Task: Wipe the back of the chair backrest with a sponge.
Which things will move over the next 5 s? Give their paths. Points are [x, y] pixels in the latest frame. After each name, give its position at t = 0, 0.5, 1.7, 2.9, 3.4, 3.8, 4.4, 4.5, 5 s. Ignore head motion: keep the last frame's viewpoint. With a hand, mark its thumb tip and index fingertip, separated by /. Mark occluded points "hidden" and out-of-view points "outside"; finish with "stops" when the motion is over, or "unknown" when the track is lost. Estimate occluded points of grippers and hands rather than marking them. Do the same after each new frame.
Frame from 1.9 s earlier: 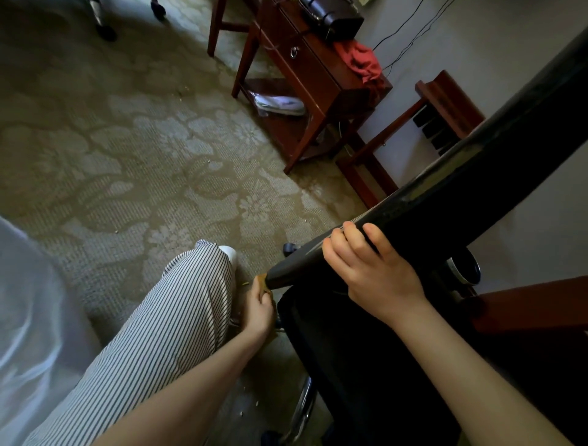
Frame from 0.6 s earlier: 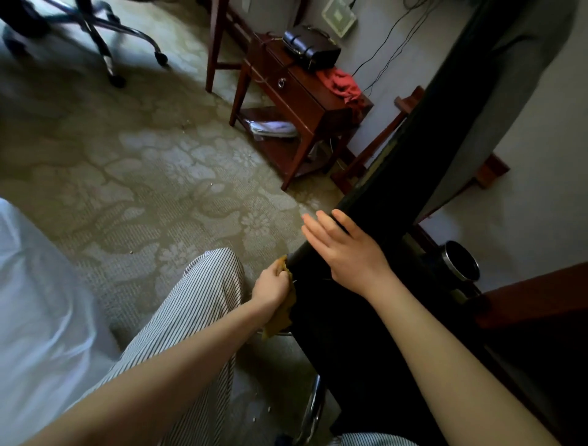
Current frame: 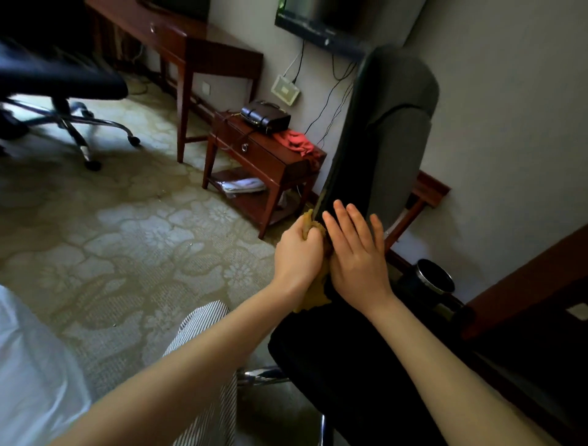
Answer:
yellow-brown sponge cloth: [315, 253] [333, 170] [336, 285] [465, 62] outside [531, 112] outside outside [399, 80]
black office chair with dusty backrest: [363, 235] [370, 224] [361, 345] [478, 373] [475, 376] [497, 369] [531, 395] [513, 385] [515, 379]
left hand: [316, 229]/[330, 221] [338, 184]/[333, 144] [415, 227]/[410, 259] [491, 51]/[462, 65] outside [558, 126]/[534, 105] outside outside [409, 93]/[396, 77]
right hand: [335, 241]/[329, 208] [351, 218]/[346, 184] [446, 172]/[477, 123] outside outside outside outside outside outside

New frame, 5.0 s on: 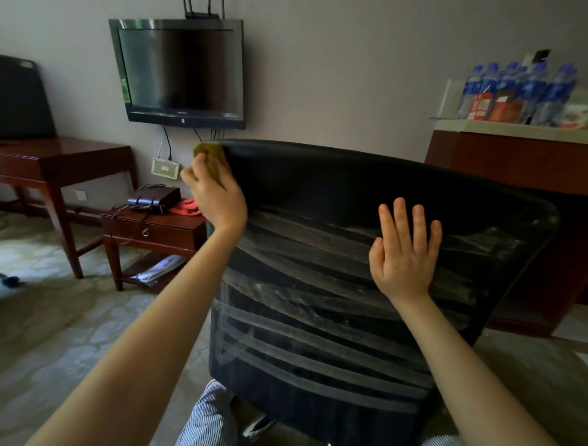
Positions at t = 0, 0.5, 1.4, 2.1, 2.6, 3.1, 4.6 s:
yellow-brown sponge cloth: [210, 158] [319, 197] [263, 242] [242, 243] [301, 192] [281, 279] [371, 209]
black office chair with dusty backrest: [340, 290] [349, 294] [354, 286] [354, 290] [351, 294] [351, 285] [352, 287]
left hand: [219, 164]/[210, 156] [331, 204]/[326, 195] [274, 251]/[285, 244] [251, 239]/[249, 229] [299, 209]/[309, 200] [310, 284]/[320, 282] [388, 207]/[393, 198]
right hand: [381, 235]/[388, 204] [404, 235]/[420, 205] [377, 224]/[376, 194] [379, 225]/[377, 196] [374, 228]/[375, 198] [368, 243]/[363, 212] [416, 259]/[409, 226]

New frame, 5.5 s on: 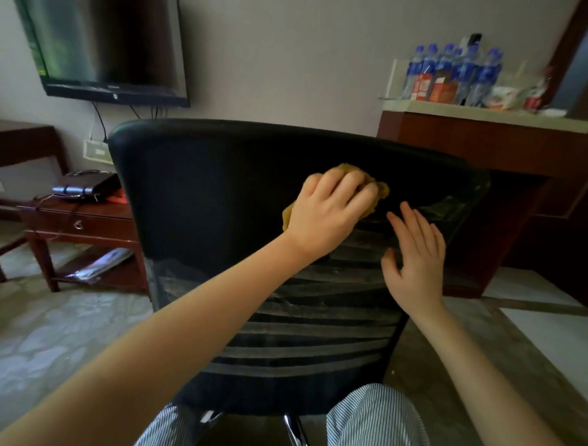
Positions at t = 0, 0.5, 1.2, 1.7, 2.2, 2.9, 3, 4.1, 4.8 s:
yellow-brown sponge cloth: [347, 190] [340, 251] [328, 169] [292, 250] [269, 177] [266, 204] [255, 187] [245, 234] [243, 248]
black office chair with dusty backrest: [280, 271] [283, 274] [277, 272] [250, 275] [237, 272] [223, 271] [215, 271] [222, 270] [221, 262]
left hand: [364, 191]/[369, 180] [348, 264]/[371, 250] [350, 166]/[348, 153] [311, 255]/[312, 247] [276, 164]/[268, 150] [268, 187]/[259, 175] [251, 169]/[242, 156] [244, 225]/[236, 210] [247, 239]/[239, 228]
right hand: [391, 244]/[392, 209] [428, 227]/[491, 195] [416, 230]/[463, 202] [382, 235]/[400, 211] [364, 244]/[371, 216] [334, 243]/[328, 213] [317, 240]/[319, 211] [289, 277]/[303, 241] [281, 279]/[283, 253]

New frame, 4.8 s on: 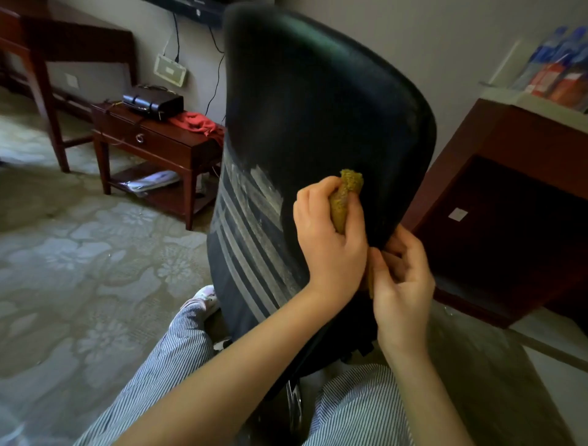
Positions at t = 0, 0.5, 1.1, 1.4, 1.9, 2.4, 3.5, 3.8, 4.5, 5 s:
yellow-brown sponge cloth: [344, 202] [269, 284] [287, 242] [252, 307] [278, 250] [246, 328] [231, 336] [254, 309] [243, 318] [223, 357]
black office chair with dusty backrest: [308, 211] [293, 205] [293, 202] [293, 197] [289, 197] [286, 201] [289, 206] [286, 207] [280, 211] [279, 216]
left hand: [350, 194]/[346, 179] [269, 272]/[268, 270] [291, 230]/[289, 227] [252, 296]/[253, 300] [282, 237]/[282, 237] [245, 318]/[248, 324] [231, 329]/[231, 333] [249, 293]/[252, 294] [244, 308]/[245, 308] [222, 349]/[226, 351]
right hand: [366, 248]/[383, 220] [333, 237]/[354, 213] [333, 245]/[350, 210] [332, 243]/[357, 209] [324, 240]/[349, 209] [319, 246]/[345, 204] [301, 295]/[283, 281] [300, 293]/[282, 278] [298, 310]/[284, 293] [294, 306]/[285, 295]

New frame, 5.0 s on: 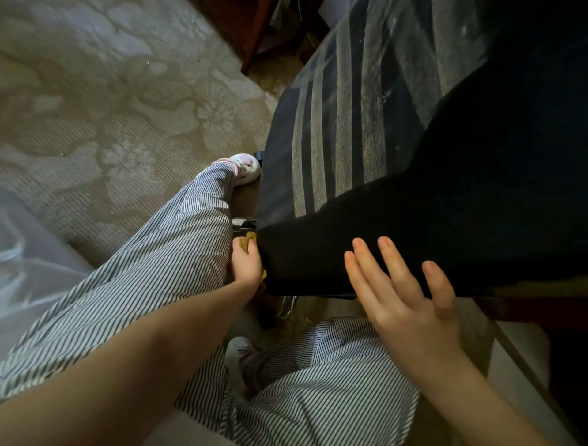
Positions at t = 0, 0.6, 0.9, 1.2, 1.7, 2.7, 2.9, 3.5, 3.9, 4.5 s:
yellow-brown sponge cloth: [249, 246] [350, 208] [444, 195] [365, 200] [269, 223] [437, 188] [454, 208] outside [457, 194] [324, 224]
black office chair with dusty backrest: [441, 133] [470, 119] [494, 130] [486, 123] [461, 134] [529, 146] [560, 158] outside [572, 163] [559, 167]
left hand: [251, 239]/[254, 242] [360, 202]/[364, 195] [454, 200]/[456, 157] [371, 197]/[378, 180] [269, 217]/[270, 218] [454, 198]/[457, 173] [441, 225]/[482, 179] outside [465, 216]/[462, 182] [326, 232]/[324, 208]
right hand: [387, 278]/[374, 249] [386, 279]/[375, 246] [415, 295]/[437, 265] [400, 268]/[412, 226] [357, 265]/[372, 230] [392, 291]/[392, 248] [414, 318]/[408, 265] [587, 290]/[569, 247] [486, 265]/[479, 227] [477, 284]/[475, 248]

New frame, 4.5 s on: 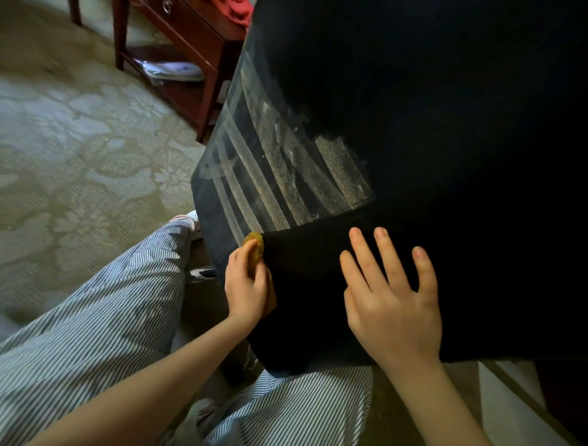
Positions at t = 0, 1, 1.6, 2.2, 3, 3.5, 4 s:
yellow-brown sponge cloth: [256, 253] [366, 161] [389, 156] [335, 181] [387, 116] [311, 179] [241, 244]
black office chair with dusty backrest: [386, 175] [411, 166] [413, 167] [386, 170] [403, 158] [390, 161] [382, 167]
left hand: [259, 260]/[254, 239] [339, 178]/[330, 159] [408, 184]/[379, 118] [336, 201]/[326, 160] [393, 146]/[386, 92] [325, 196]/[311, 166] [247, 242]/[237, 231]
right hand: [357, 273]/[355, 245] [357, 227]/[352, 185] [418, 268]/[422, 230] [376, 230]/[396, 178] [395, 232]/[422, 186] [340, 204]/[344, 166] [333, 216]/[335, 179]

